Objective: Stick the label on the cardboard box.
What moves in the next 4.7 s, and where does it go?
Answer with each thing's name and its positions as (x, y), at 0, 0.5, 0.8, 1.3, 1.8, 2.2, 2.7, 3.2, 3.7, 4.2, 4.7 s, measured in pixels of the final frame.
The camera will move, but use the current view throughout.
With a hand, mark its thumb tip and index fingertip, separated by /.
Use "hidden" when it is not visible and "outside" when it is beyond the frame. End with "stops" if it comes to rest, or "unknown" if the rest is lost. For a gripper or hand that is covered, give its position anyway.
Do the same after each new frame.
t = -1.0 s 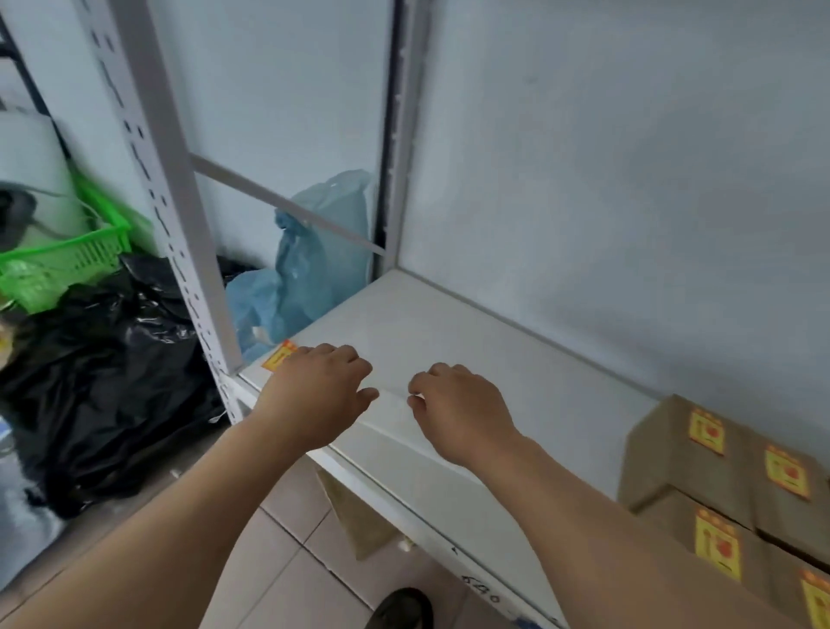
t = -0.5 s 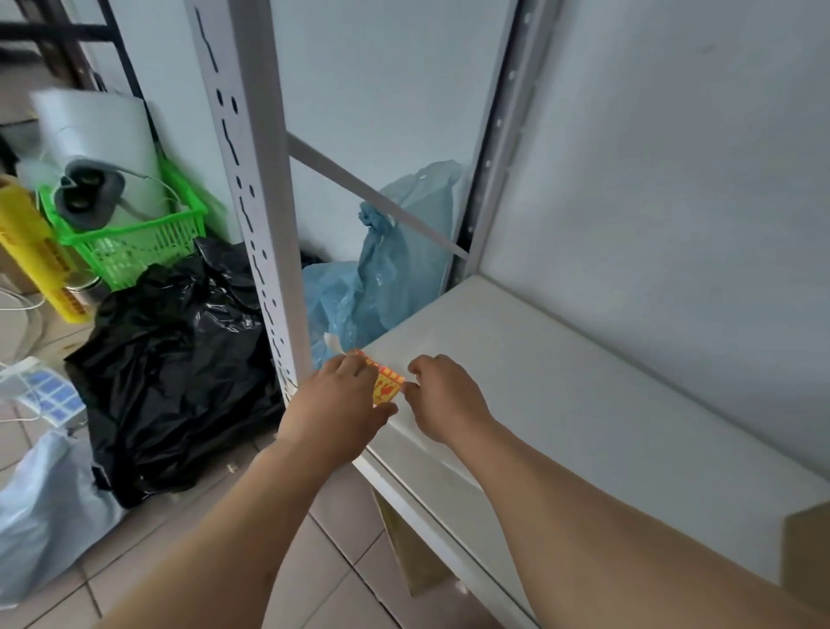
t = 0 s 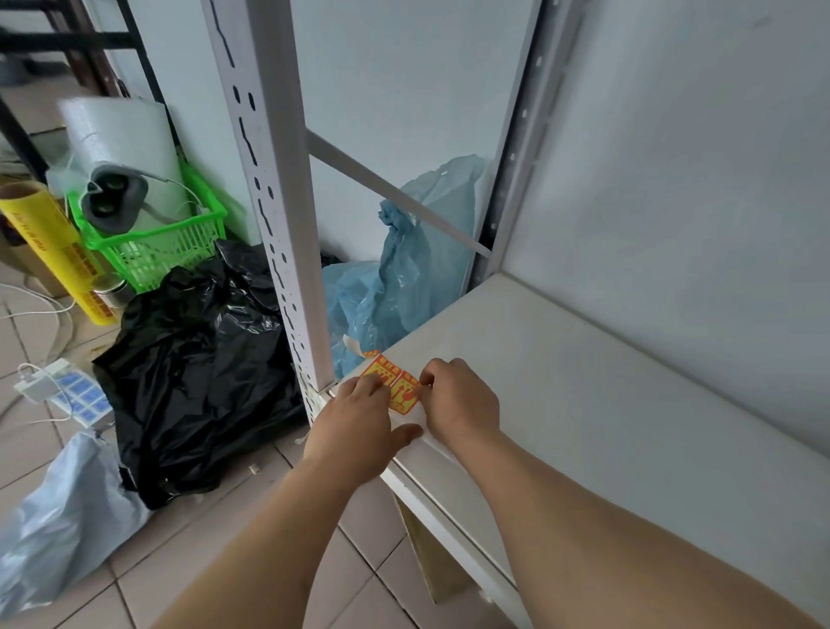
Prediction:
yellow and red fragile label: (405, 393) (406, 394) (407, 389) (470, 401) outside outside hidden hidden hidden hidden hidden
left hand: (425, 417)/(395, 380) (424, 417)/(395, 373) (425, 418)/(393, 373) (440, 420)/(415, 379) (762, 562)/(722, 494) outside unknown
right hand: (418, 380)/(425, 371) (424, 376)/(427, 377) (427, 379)/(431, 375) (488, 385)/(489, 393) outside/(803, 512) outside unknown

